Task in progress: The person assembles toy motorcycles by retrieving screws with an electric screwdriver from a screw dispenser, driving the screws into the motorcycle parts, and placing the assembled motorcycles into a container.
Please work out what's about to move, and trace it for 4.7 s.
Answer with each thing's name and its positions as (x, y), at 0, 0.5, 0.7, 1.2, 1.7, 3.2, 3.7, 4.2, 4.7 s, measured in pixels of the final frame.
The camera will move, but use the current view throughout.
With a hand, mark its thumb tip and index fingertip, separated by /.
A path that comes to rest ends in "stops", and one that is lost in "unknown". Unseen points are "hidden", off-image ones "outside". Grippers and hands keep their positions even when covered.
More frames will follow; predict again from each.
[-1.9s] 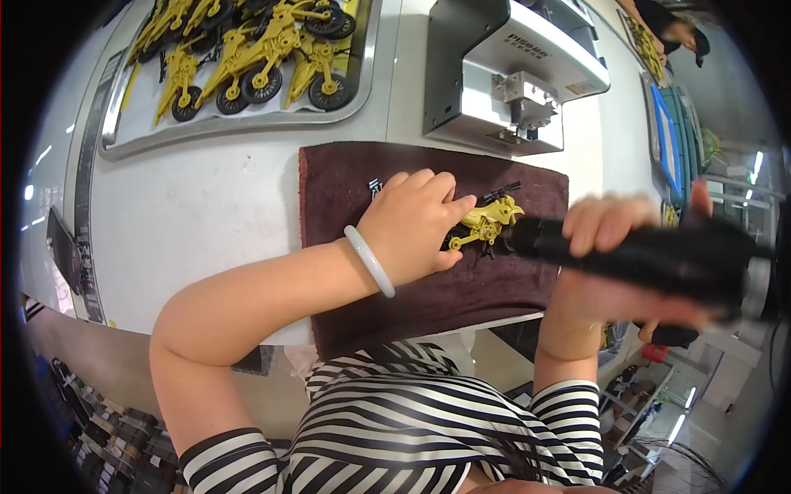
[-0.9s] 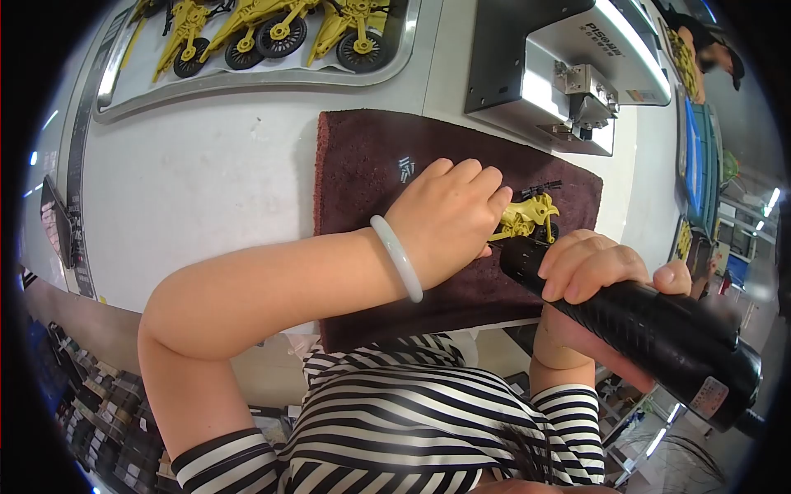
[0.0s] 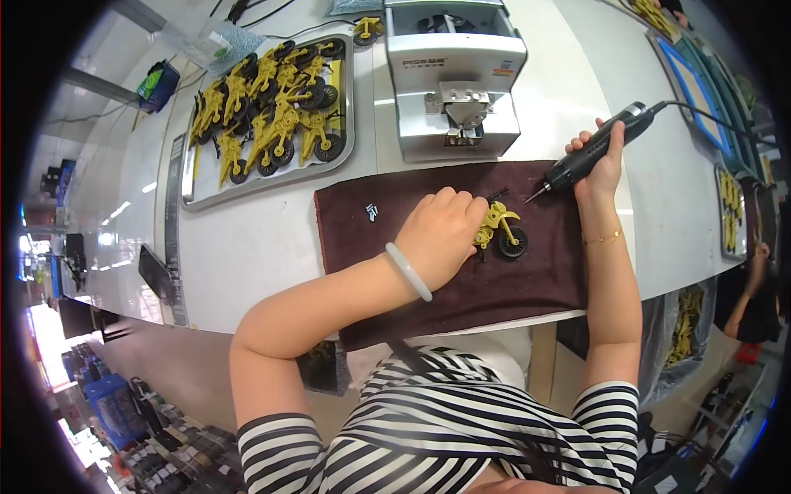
black electric screwdriver: (596, 148) (624, 153) (598, 148) (624, 164) (641, 160) outside (487, 27) (518, 188) (495, 181)
yellow toy motorcycle: (491, 225) (341, 204) (309, 220) (261, 362) hidden hidden hidden hidden hidden
yellow toy motorcycle: (201, 117) (201, 117) (201, 117) (201, 117) (201, 117) (456, 246) stops
left hand: (468, 253)/(480, 210) (346, 234)/(324, 170) (317, 247)/(289, 186) (253, 382)/(255, 334) (204, 166)/(202, 164) (440, 272)/(450, 240) stops
right hand: (625, 126)/(599, 120) (639, 130)/(623, 124) (606, 120)/(594, 124) (646, 138)/(634, 121) (654, 140)/(652, 126) outside (499, 38)/outside (504, 271)/(517, 103) (483, 246)/(475, 127)

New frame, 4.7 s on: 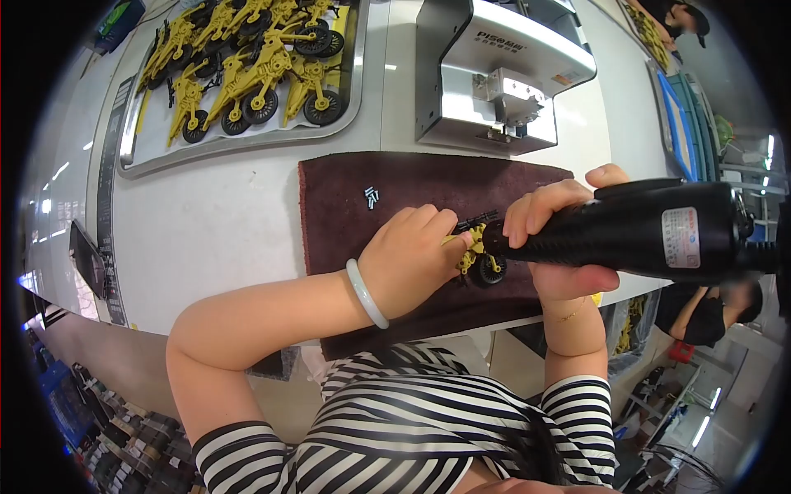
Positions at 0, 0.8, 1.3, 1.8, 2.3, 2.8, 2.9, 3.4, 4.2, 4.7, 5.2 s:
black electric screwdriver: (618, 231) (651, 93) (636, 280) (613, 295) (675, 157) (642, 93) (653, 163) (597, 274) (663, 279) (650, 71) (589, 306)
yellow toy motorcycle: (471, 248) (470, 230) (467, 228) (464, 226) (468, 227) (468, 230) (464, 229) (457, 227) (477, 224) (470, 227) (459, 224)
left hand: (451, 269)/(467, 242) (445, 257)/(466, 224) unknown
right hand: (615, 304)/(580, 149) (715, 143)/(636, 36) (640, 356)/(661, 203) (593, 361)/(642, 242) (748, 229)/(718, 100) (728, 147)/(653, 32) (727, 232)/(642, 96) (638, 252)/(547, 258) (665, 358)/(705, 185) (716, 108)/(652, 10) (630, 390)/(556, 254)

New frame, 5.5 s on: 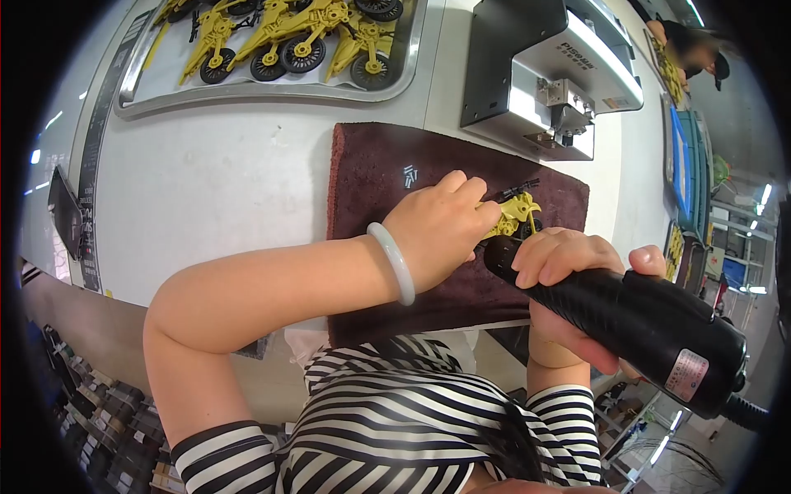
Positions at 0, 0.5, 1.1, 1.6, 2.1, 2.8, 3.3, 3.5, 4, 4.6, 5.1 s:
black electric screwdriver: (622, 315) (626, 308) (705, 126) (672, 198) (658, 207) (629, 180) (625, 200) (619, 202) (627, 204) (640, 204) (668, 220)
yellow toy motorcycle: (506, 217) (507, 222) (518, 225) (511, 233) (508, 232) (510, 228) (497, 257) (330, 349) hidden hidden hidden
yellow toy motorcycle: (179, 6) (179, 6) (179, 6) (179, 6) (179, 6) (179, 6) (179, 6) (179, 6) (179, 6) outside (497, 233)
left hand: (459, 251)/(480, 221) (459, 250)/(484, 219) (476, 264)/(501, 235) (475, 272)/(490, 238) (476, 266)/(491, 237) (472, 265)/(498, 230) (463, 262)/(492, 239) (299, 367)/(320, 325) (160, 58)/(144, 49) outside (496, 261)/(522, 219)
right hand: (613, 395)/(629, 248) (606, 376)/(647, 245) (747, 172)/(711, 94) (699, 266)/(648, 107) (692, 264)/(644, 112) (670, 267)/(613, 116) (663, 200)/(646, 171) (644, 193)/(633, 175) (646, 197)/(640, 176) (656, 198)/(649, 183) (667, 216)/(675, 190)

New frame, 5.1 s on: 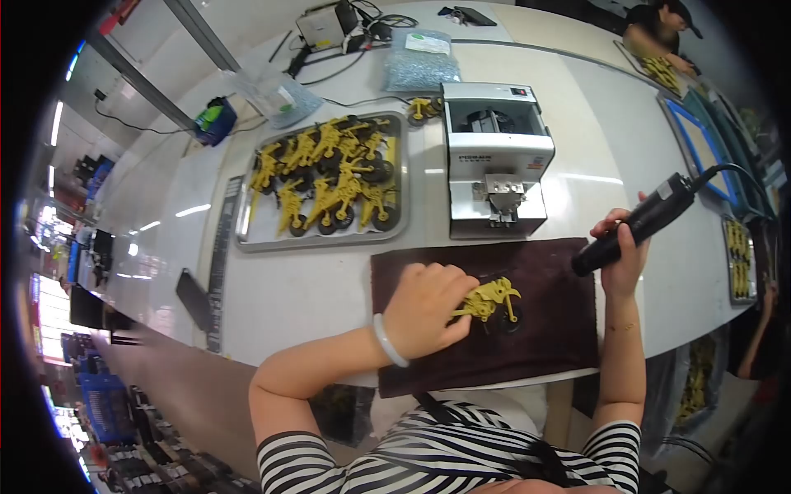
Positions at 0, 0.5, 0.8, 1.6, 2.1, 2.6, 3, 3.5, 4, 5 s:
black electric screwdriver: (637, 226) (577, 119) (543, 120) (542, 242) (533, 249) (532, 135) (577, 264) (579, 303) (572, 308) (548, 291)
left hand: (461, 317)/(468, 285) (476, 321)/(485, 300) (476, 318)/(484, 299) (479, 308)/(481, 299) (478, 308)/(480, 299) (476, 314)/(480, 297) (476, 312)/(480, 298) (475, 309)/(479, 298) (476, 310)/(479, 298) (474, 312)/(477, 289)
right hand: (624, 224)/(637, 193) (586, 124)/(570, 74) (547, 134)/(511, 81) (537, 277)/(535, 196) (526, 286)/(519, 206) (550, 129)/(531, 114) (601, 320)/(593, 184) (576, 357)/(594, 247) (577, 356)/(576, 256) (570, 359)/(559, 221)

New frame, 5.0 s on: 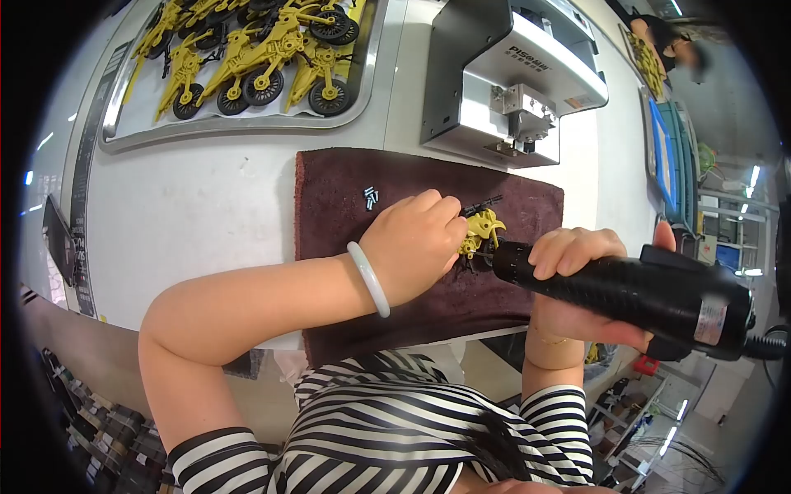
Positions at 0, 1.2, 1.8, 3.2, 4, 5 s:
black electric screwdriver: (624, 291) (596, 304) (680, 121) (579, 340) (611, 211) (641, 285)
yellow toy motorcycle: (473, 232) (473, 232) (473, 236) (475, 229) (481, 229) (491, 226)
left hand: (446, 257)/(459, 228) (444, 256)/(457, 225) (419, 268)/(461, 222) (437, 256)/(465, 213) (458, 262)/(449, 251) (475, 272)/(477, 263)
right hand: (641, 380)/(656, 213) (583, 379)/(616, 258) (722, 155)/(692, 71) (575, 413)/(662, 299) (648, 214)/(628, 198) (696, 330)/(692, 233)

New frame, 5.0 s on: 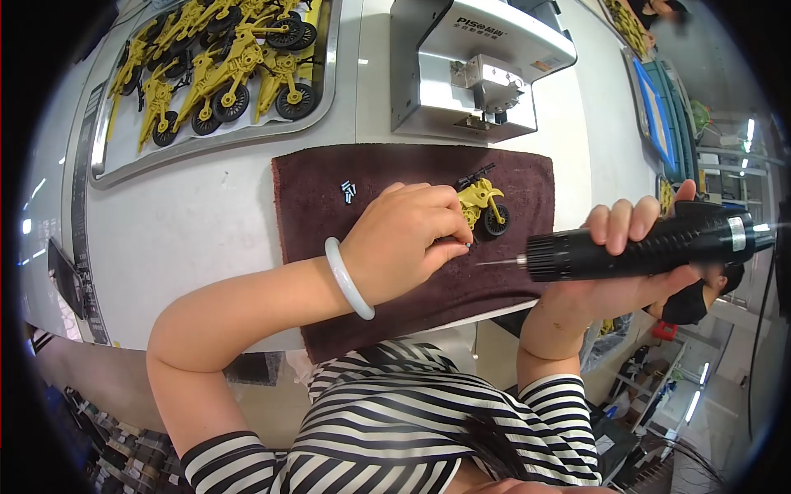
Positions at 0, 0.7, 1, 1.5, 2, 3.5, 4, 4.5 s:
black electric screwdriver: (637, 247) (634, 282) (626, 278) (578, 259) (559, 265) (593, 135) (565, 122) (654, 182)
yellow toy motorcycle: (470, 204) (470, 204) (468, 202) (458, 205) (461, 202) (454, 214) (452, 214) (462, 209)
small metal screw: (470, 245) (467, 250) (450, 246) hidden hidden hidden hidden hidden
left hand: (458, 251)/(459, 241) (457, 256)/(458, 247) (449, 259)/(466, 222) (426, 243)/(446, 205) (421, 237)/(447, 202) (434, 240)/(436, 182) (428, 237)/(431, 175) (436, 239)/(441, 183)
right hand: (703, 291)/(686, 184) (680, 367)/(708, 222) (662, 378)/(700, 215) (605, 352)/(623, 171) (571, 300)/(538, 218) (594, 193)/(545, 61) (545, 184)/(507, 73) (695, 220)/(663, 118)

